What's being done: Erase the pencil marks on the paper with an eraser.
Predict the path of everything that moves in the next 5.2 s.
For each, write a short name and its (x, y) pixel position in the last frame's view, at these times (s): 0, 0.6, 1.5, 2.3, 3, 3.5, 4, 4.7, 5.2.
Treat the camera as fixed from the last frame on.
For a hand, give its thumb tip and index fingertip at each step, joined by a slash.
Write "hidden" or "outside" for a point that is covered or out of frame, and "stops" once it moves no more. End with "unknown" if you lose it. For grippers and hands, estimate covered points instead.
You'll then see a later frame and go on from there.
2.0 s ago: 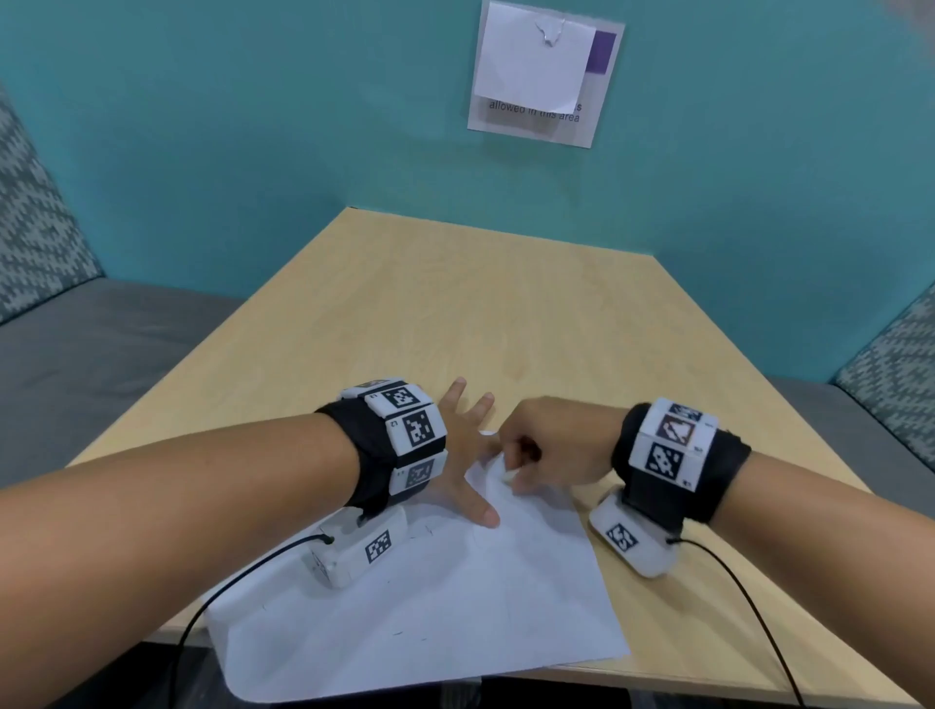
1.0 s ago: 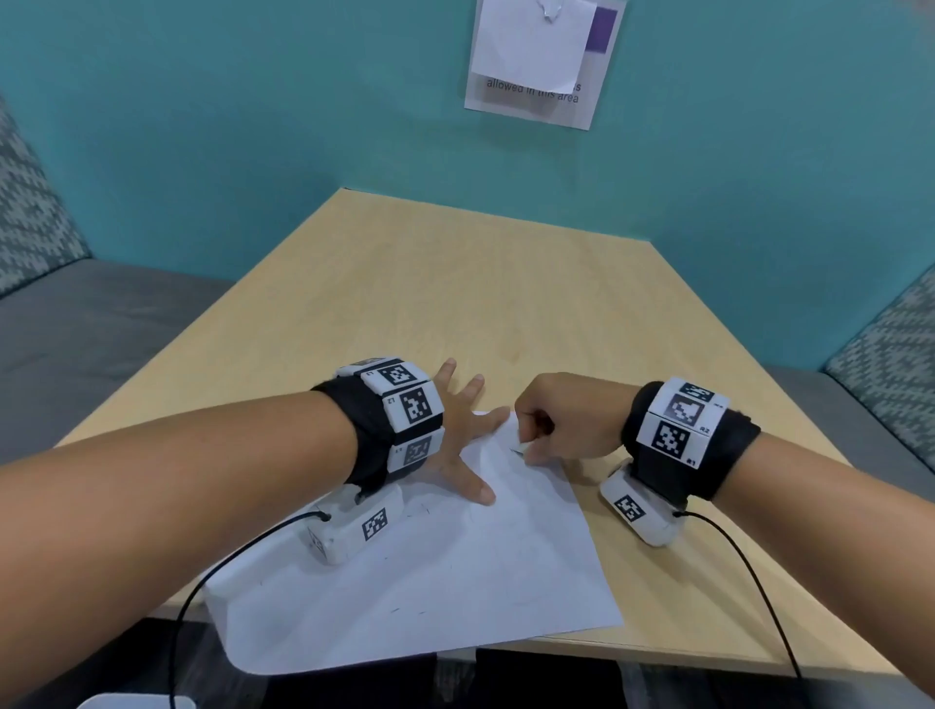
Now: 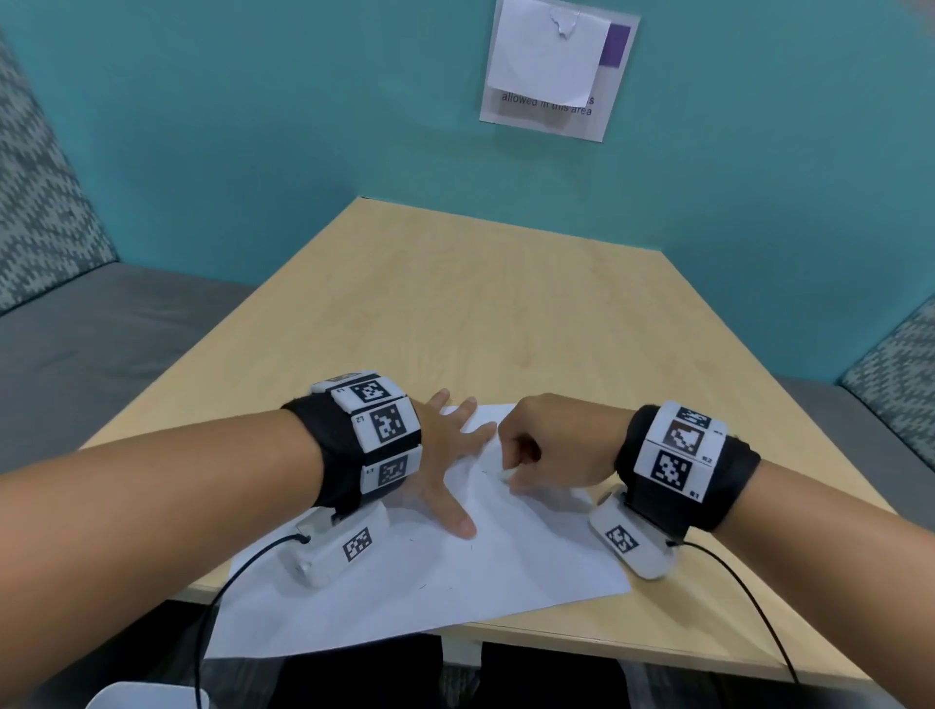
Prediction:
small white eraser: (508, 475) (493, 465) (504, 483) (510, 479) (514, 477) (521, 445) (511, 509) (536, 461) (530, 489)
left hand: (467, 536)/(495, 422) (470, 530)/(505, 429) (467, 533)/(497, 420) (467, 532)/(495, 422) (493, 527)/(524, 428) (492, 527)/(529, 418) (490, 531)/(522, 423) (489, 530)/(521, 417) (513, 530)/(533, 451)
right hand: (507, 481)/(515, 472) (493, 471)/(504, 465) (506, 488)/(513, 479) (515, 484)/(525, 476) (517, 483)/(526, 474) (526, 450)/(535, 444) (514, 519)/(521, 503) (536, 472)/(544, 460) (534, 495)/(536, 483)

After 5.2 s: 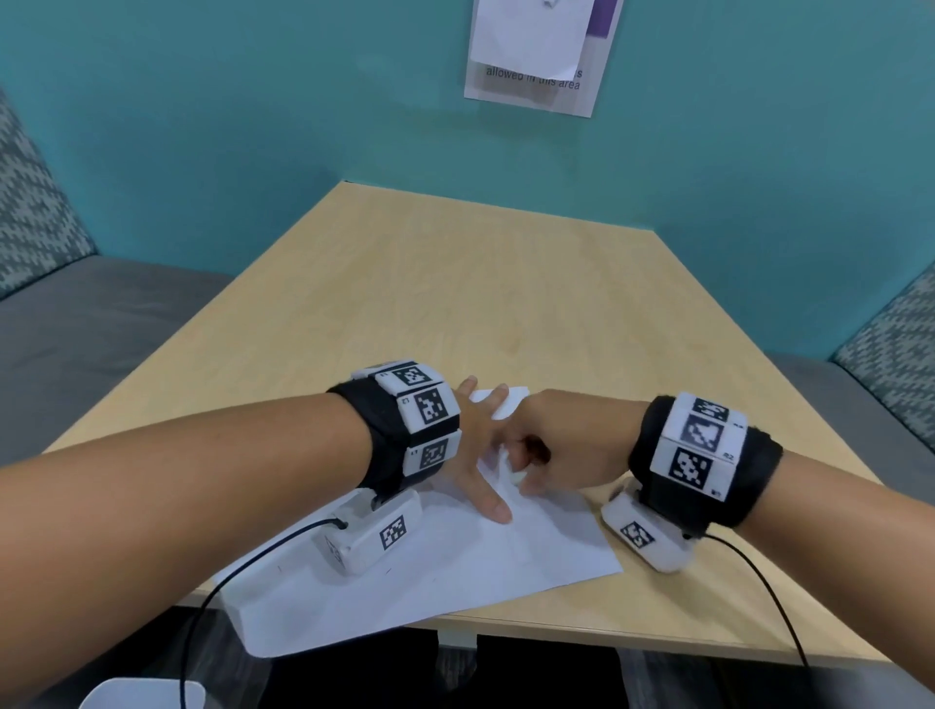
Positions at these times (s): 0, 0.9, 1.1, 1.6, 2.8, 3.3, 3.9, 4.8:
white sheet of paper: (409, 497) (410, 495) (408, 492) (401, 482) stops
small white eraser: (517, 477) (531, 473) (529, 474) (518, 468) (504, 495) (511, 526) (539, 481) (526, 466)
left hand: (500, 519)/(522, 437) (502, 515)/(534, 418) (501, 519)/(534, 418) (498, 497)/(537, 401) (474, 551)/(518, 447) (471, 553)/(517, 427) (470, 554)/(510, 423) (491, 550)/(541, 440)
right hand: (521, 483)/(523, 471) (532, 483)/(538, 474) (529, 482)/(538, 472) (517, 475)/(529, 464) (507, 503)/(510, 489) (513, 532)/(520, 520) (542, 490)/(552, 478) (527, 472)/(543, 464)

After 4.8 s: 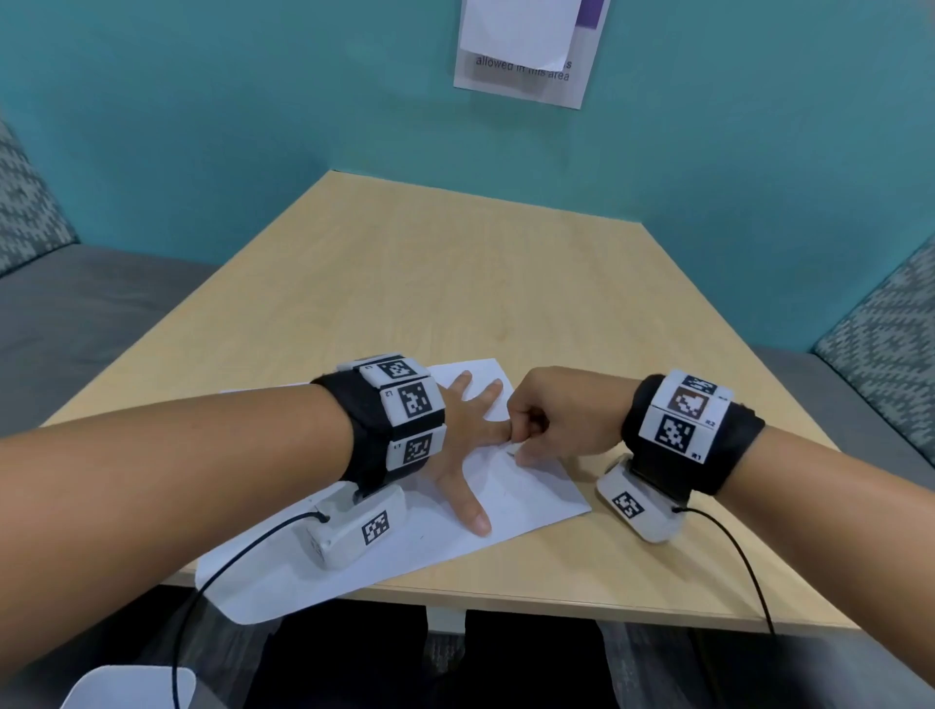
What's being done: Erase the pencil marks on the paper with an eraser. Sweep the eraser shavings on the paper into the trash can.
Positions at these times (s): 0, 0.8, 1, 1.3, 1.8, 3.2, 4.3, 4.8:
small white eraser: (513, 449) (512, 519) (526, 486) (532, 460) (535, 466) (521, 509) (575, 442) (599, 466)
left hand: (478, 530)/(528, 426) (479, 531)/(531, 420) (480, 531)/(538, 419) (478, 529)/(541, 417) (495, 532)/(544, 437) (496, 531)/(539, 452) (490, 541)/(548, 428) (501, 474)/(538, 341)
right hand: (514, 455)/(529, 447) (514, 529)/(523, 511) (527, 496)/(537, 483) (534, 464)/(542, 453) (534, 475)/(543, 463) (523, 513)/(531, 501) (571, 443)/(575, 432) (552, 491)/(562, 451)

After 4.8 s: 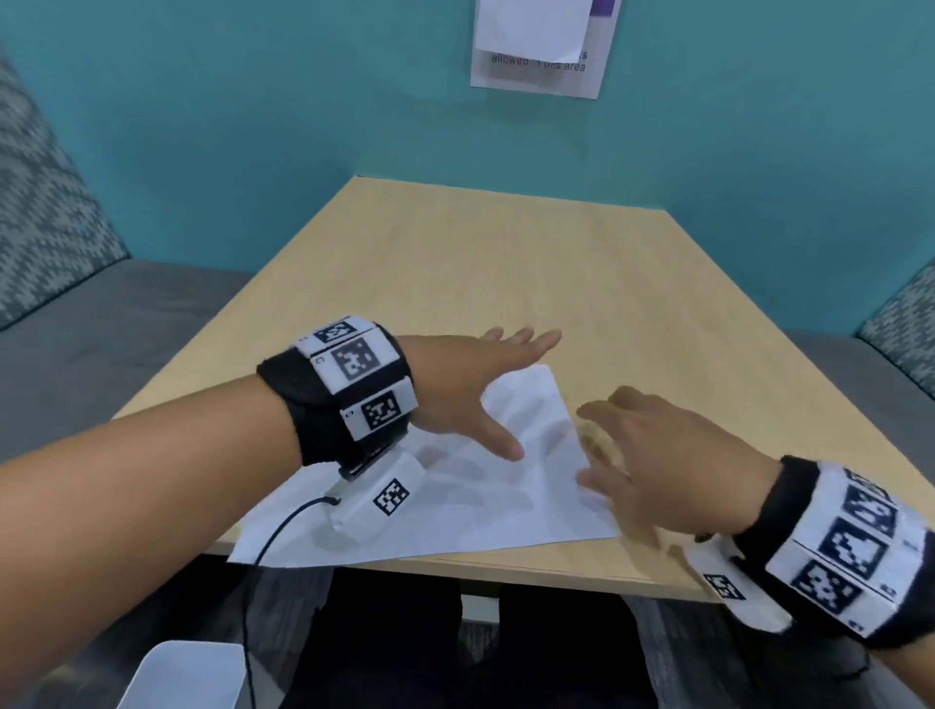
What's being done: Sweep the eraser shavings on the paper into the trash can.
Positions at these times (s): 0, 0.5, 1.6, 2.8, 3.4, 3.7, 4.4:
white sheet of paper: (431, 460) (317, 525) outside (136, 695) outside (137, 698) outside
small white eraser: (618, 443) (646, 469) hidden hidden hidden hidden hidden
left hand: (524, 454)/(557, 327) (104, 546)/outside outside (187, 688)/(181, 630) (164, 708)/(170, 661) (152, 691)/(143, 635) (170, 684)/(168, 649)
right hand: (575, 471)/(585, 434) (461, 605)/(470, 570) outside (199, 651)/(178, 670) (213, 645)/(170, 663) (206, 648)/(166, 664) (209, 651)/(162, 668)

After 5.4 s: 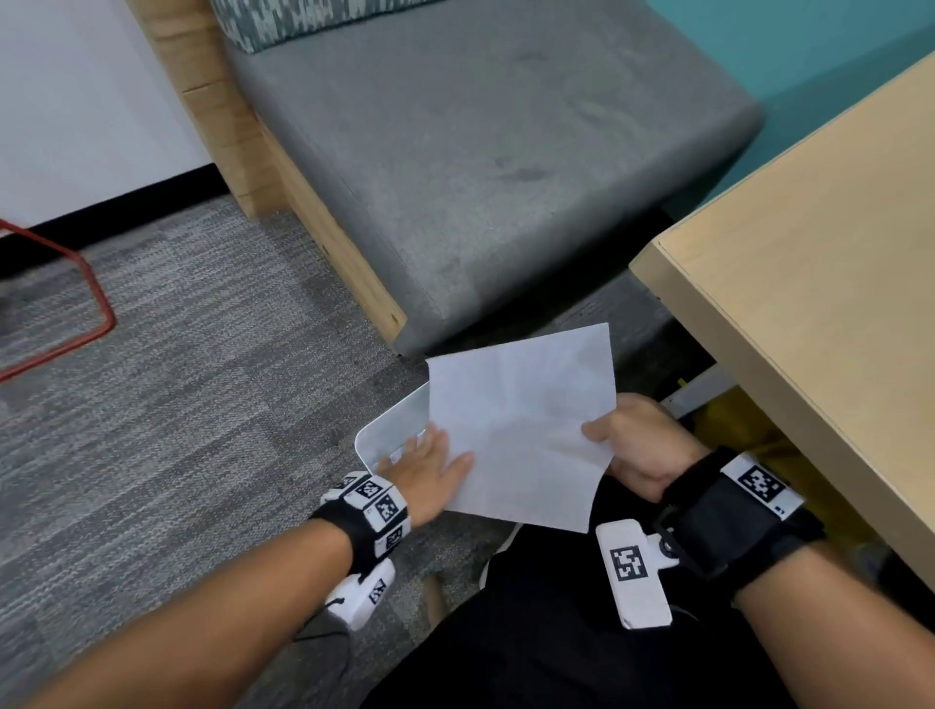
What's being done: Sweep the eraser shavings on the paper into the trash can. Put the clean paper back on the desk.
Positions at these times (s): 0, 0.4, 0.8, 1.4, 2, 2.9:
white sheet of paper: (519, 427) (516, 427) (486, 441) (515, 425) (539, 504) outside
left hand: (470, 456)/(447, 429) (505, 455)/(497, 420) (565, 404)/(569, 352) (490, 450)/(487, 396) (366, 439)/(354, 382) outside
right hand: (588, 441)/(557, 420) (581, 444)/(553, 426) (557, 449)/(529, 429) (578, 440)/(554, 411) (615, 508)/(557, 478) outside

